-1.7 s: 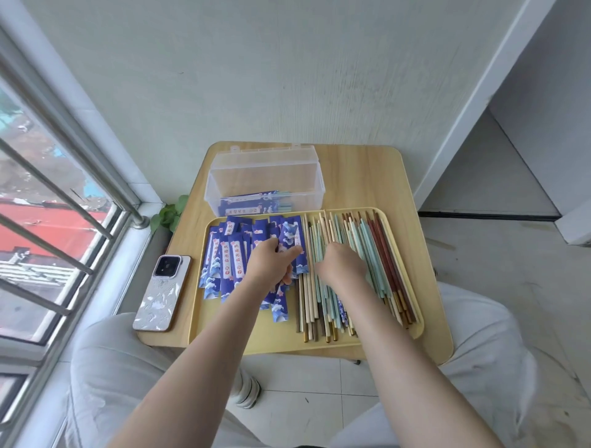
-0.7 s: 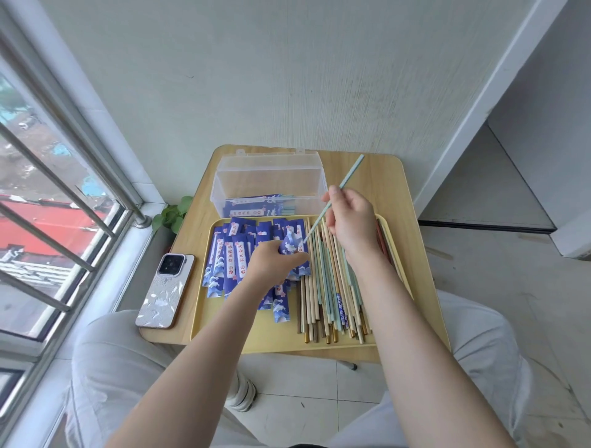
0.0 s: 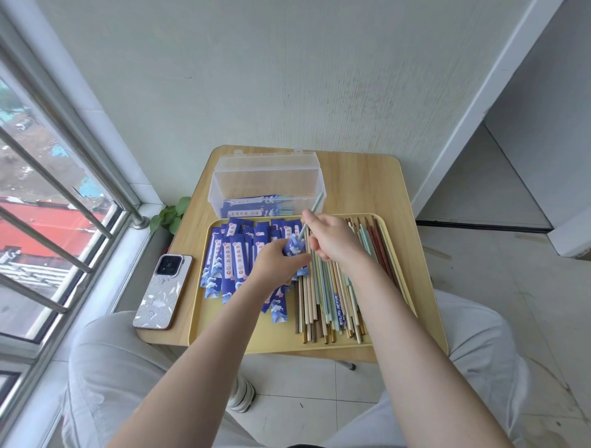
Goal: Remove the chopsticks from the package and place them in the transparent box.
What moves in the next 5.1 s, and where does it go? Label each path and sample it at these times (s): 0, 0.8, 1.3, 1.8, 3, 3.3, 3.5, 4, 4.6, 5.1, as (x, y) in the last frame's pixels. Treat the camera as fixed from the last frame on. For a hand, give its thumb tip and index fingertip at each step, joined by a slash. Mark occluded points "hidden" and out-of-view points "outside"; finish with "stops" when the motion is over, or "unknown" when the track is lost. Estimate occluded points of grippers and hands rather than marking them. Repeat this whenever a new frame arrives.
blue paper chopstick sleeve: (284, 266) (286, 276) (278, 279) (279, 283) (268, 228) (247, 250) (252, 222) (266, 189) (249, 203) (249, 203)
mint green chopstick: (306, 227) (289, 233) (286, 256) (288, 265) (279, 221) (278, 208) (278, 201) (276, 184) hidden hidden
mint green chopstick: hidden hidden (334, 189) (323, 208) (281, 223) (279, 210) (279, 202) (276, 185) hidden hidden
left hand: (307, 256)/(297, 260) (284, 242)/(289, 245) (285, 245)/(291, 251) (289, 247)/(300, 256) (269, 213)/(275, 206) (273, 206)/(276, 199) (277, 188)/(278, 181) (258, 216)/(251, 193) (261, 225)/(260, 223) (273, 257)/(272, 245)
right hand: (307, 212)/(303, 230) (317, 252)/(320, 252) (330, 195)/(324, 200) (320, 206)/(318, 218) (310, 207)/(299, 201) (304, 208)/(301, 209) (305, 201)/(304, 201) (304, 177)/(300, 179) (298, 218)/(295, 223) (282, 269)/(298, 254)

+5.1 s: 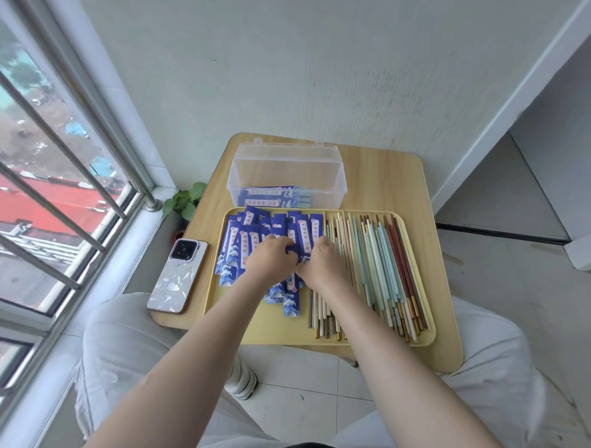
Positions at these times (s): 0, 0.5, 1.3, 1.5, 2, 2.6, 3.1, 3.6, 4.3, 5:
blue paper chopstick sleeve: (305, 240) (315, 219) (332, 265) (327, 268) (322, 285) (315, 298) (317, 299) (313, 302) (312, 302) (317, 304)
mint green chopstick: hidden hidden hidden hidden (378, 245) (387, 238) (343, 268) (327, 279) (323, 280) (332, 291)
left hand: (291, 249)/(290, 236) (294, 248)/(284, 226) (354, 259)/(346, 264) (350, 259)/(348, 265) (345, 259)/(349, 264) (349, 280)/(342, 280) (353, 280)/(345, 281) (337, 256)/(340, 273) (330, 254)/(339, 275) (345, 265)/(347, 289)
right hand: (299, 262)/(316, 248) (324, 235)/(324, 241) (387, 262)/(397, 253) (383, 268)/(391, 259) (379, 246)/(369, 234) (399, 222)/(384, 237) (352, 250)/(353, 263) (367, 266)/(375, 255) (375, 242)/(379, 243) (413, 223)/(408, 224)

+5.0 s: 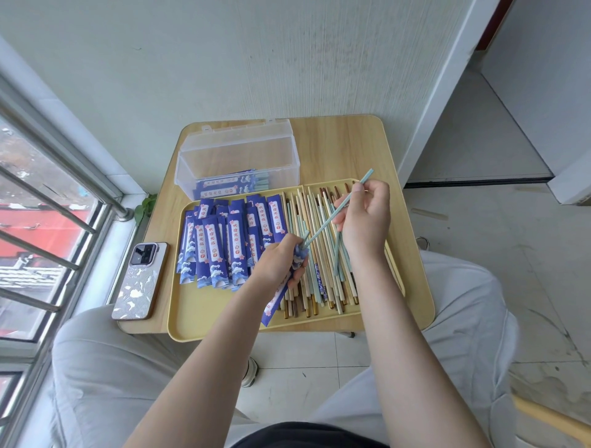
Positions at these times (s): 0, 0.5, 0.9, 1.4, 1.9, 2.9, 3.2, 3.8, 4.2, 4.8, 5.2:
blue paper chopstick sleeve: (284, 285) (280, 269) (243, 215) (247, 167) (224, 182) stops
blue paper chopstick sleeve: hidden hidden (260, 263) (260, 263) (260, 263) (269, 227) (286, 227) (287, 246) (282, 256) (285, 258) (288, 255)
mint green chopstick: (291, 270) (287, 248) (270, 203) (253, 157) hidden hidden hidden hidden hidden hidden hidden
mint green chopstick: (338, 210) (292, 243) (273, 203) (254, 160) hidden hidden hidden hidden hidden hidden hidden
mint green chopstick: hidden hidden hidden hidden hidden hidden hidden hidden (331, 198) (314, 208) (282, 230)
left hand: (301, 241)/(306, 265) (293, 222)/(303, 243) (269, 180)/(266, 203) (239, 192)/(225, 164) (226, 191)/(227, 183) (244, 231)/(236, 219) (301, 233)/(287, 218) (303, 235)/(298, 242) (301, 240)/(286, 251) (303, 249)/(291, 255) (298, 222)/(298, 244)
right hand: (360, 186)/(355, 187) (309, 209)/(304, 209) (281, 189)/(282, 188) (280, 146)/(281, 146) (269, 173)/(263, 176) (280, 236)/(280, 235) (290, 213)/(286, 211) (337, 236)/(334, 216) (327, 201)/(325, 197) (311, 200)/(305, 217) (346, 229)/(351, 227)

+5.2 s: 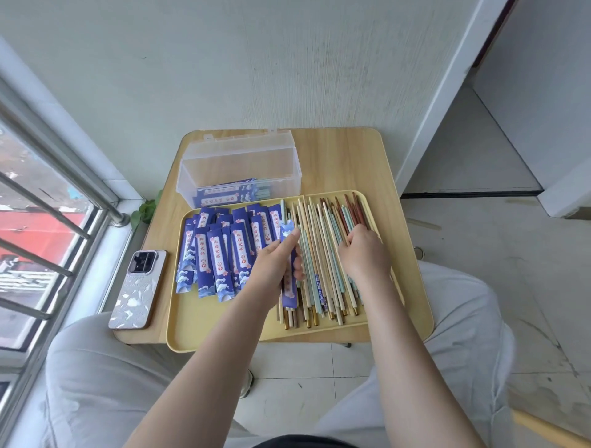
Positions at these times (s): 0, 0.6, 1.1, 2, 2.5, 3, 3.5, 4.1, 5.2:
blue paper chopstick sleeve: (289, 265) (302, 267) (301, 268) (295, 257) (285, 262) (270, 240) (254, 160) (225, 189) (225, 189)
mint green chopstick: (285, 240) (303, 247) (302, 246) (294, 233) (288, 237) (270, 225) (267, 154) hidden hidden
mint green chopstick: hidden hidden hidden (342, 195) (318, 184) (273, 222) (267, 157) hidden hidden
left hand: (302, 233)/(300, 254) (313, 247)/(316, 254) (311, 249)/(315, 255) (288, 225)/(308, 244) (282, 231)/(294, 253) (264, 215)/(276, 236) (218, 158)/(216, 159) (227, 192)/(219, 181) (284, 238)/(272, 235)
right hand: (347, 240)/(352, 238) (344, 241)/(355, 242) (339, 247)/(344, 249) (331, 200)/(325, 201) (310, 187)/(306, 206) (284, 184)/(276, 183) (301, 151)/(299, 146) (274, 167)/(268, 166) (268, 224)/(275, 229)

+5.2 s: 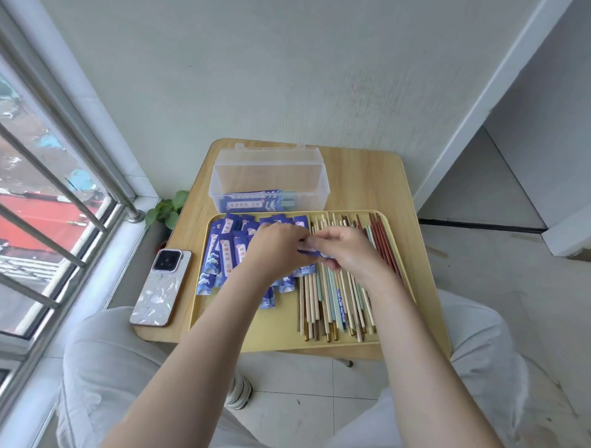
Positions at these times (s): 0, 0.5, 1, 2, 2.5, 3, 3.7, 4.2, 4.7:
blue paper chopstick sleeve: (305, 251) (304, 267) (304, 270) (303, 270) (304, 271) (304, 270) (306, 266) (308, 268) (314, 271)
mint green chopstick: hidden hidden hidden hidden hidden hidden (370, 191) (327, 210) (318, 254)
left hand: (316, 251)/(303, 247) (310, 269)/(305, 276) (311, 269)/(304, 277) (310, 267)/(305, 276) (310, 269)/(305, 277) (310, 271)/(305, 278) (321, 264)/(314, 269) (327, 264)/(322, 266) (337, 262)/(324, 269)
right hand: (305, 236)/(310, 242) (331, 272)/(336, 261) (342, 276)/(344, 252) (335, 280)/(341, 251) (338, 286)/(339, 250) (345, 266)/(346, 243) (356, 205)/(345, 211) (324, 218)/(326, 215) (358, 254)/(362, 258)

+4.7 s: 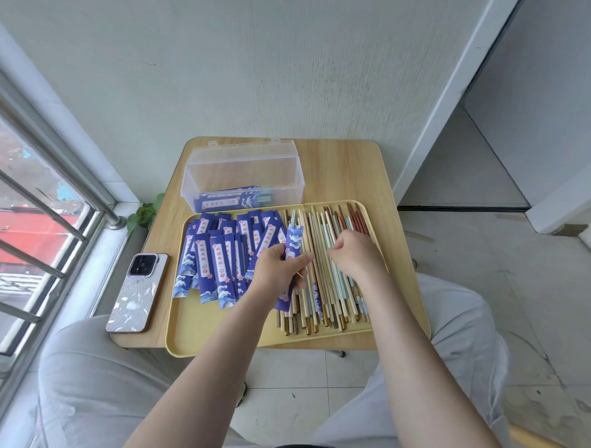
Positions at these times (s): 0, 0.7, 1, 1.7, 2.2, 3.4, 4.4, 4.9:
blue paper chopstick sleeve: (289, 265) (299, 274) (299, 274) (296, 274) (297, 276) (298, 276) (291, 268) (268, 264)
mint green chopstick: (292, 248) (303, 257) (303, 257) (300, 257) (303, 259) (304, 259) (293, 249) (272, 234)
mint green chopstick: hidden hidden hidden hidden hidden hidden (322, 236) (298, 189)
left hand: (311, 254)/(299, 263) (311, 256)/(314, 263) (310, 256)/(313, 262) (309, 256)/(310, 261) (311, 259)/(312, 267) (312, 259)/(312, 266) (284, 232)/(307, 252) (263, 225)/(283, 252)
right hand: (334, 245)/(338, 249) (333, 257)/(338, 260) (330, 260)/(336, 262) (330, 241)/(326, 253) (323, 258)/(330, 259) (325, 258)/(331, 258) (320, 233)/(323, 217) (293, 191)/(284, 188)

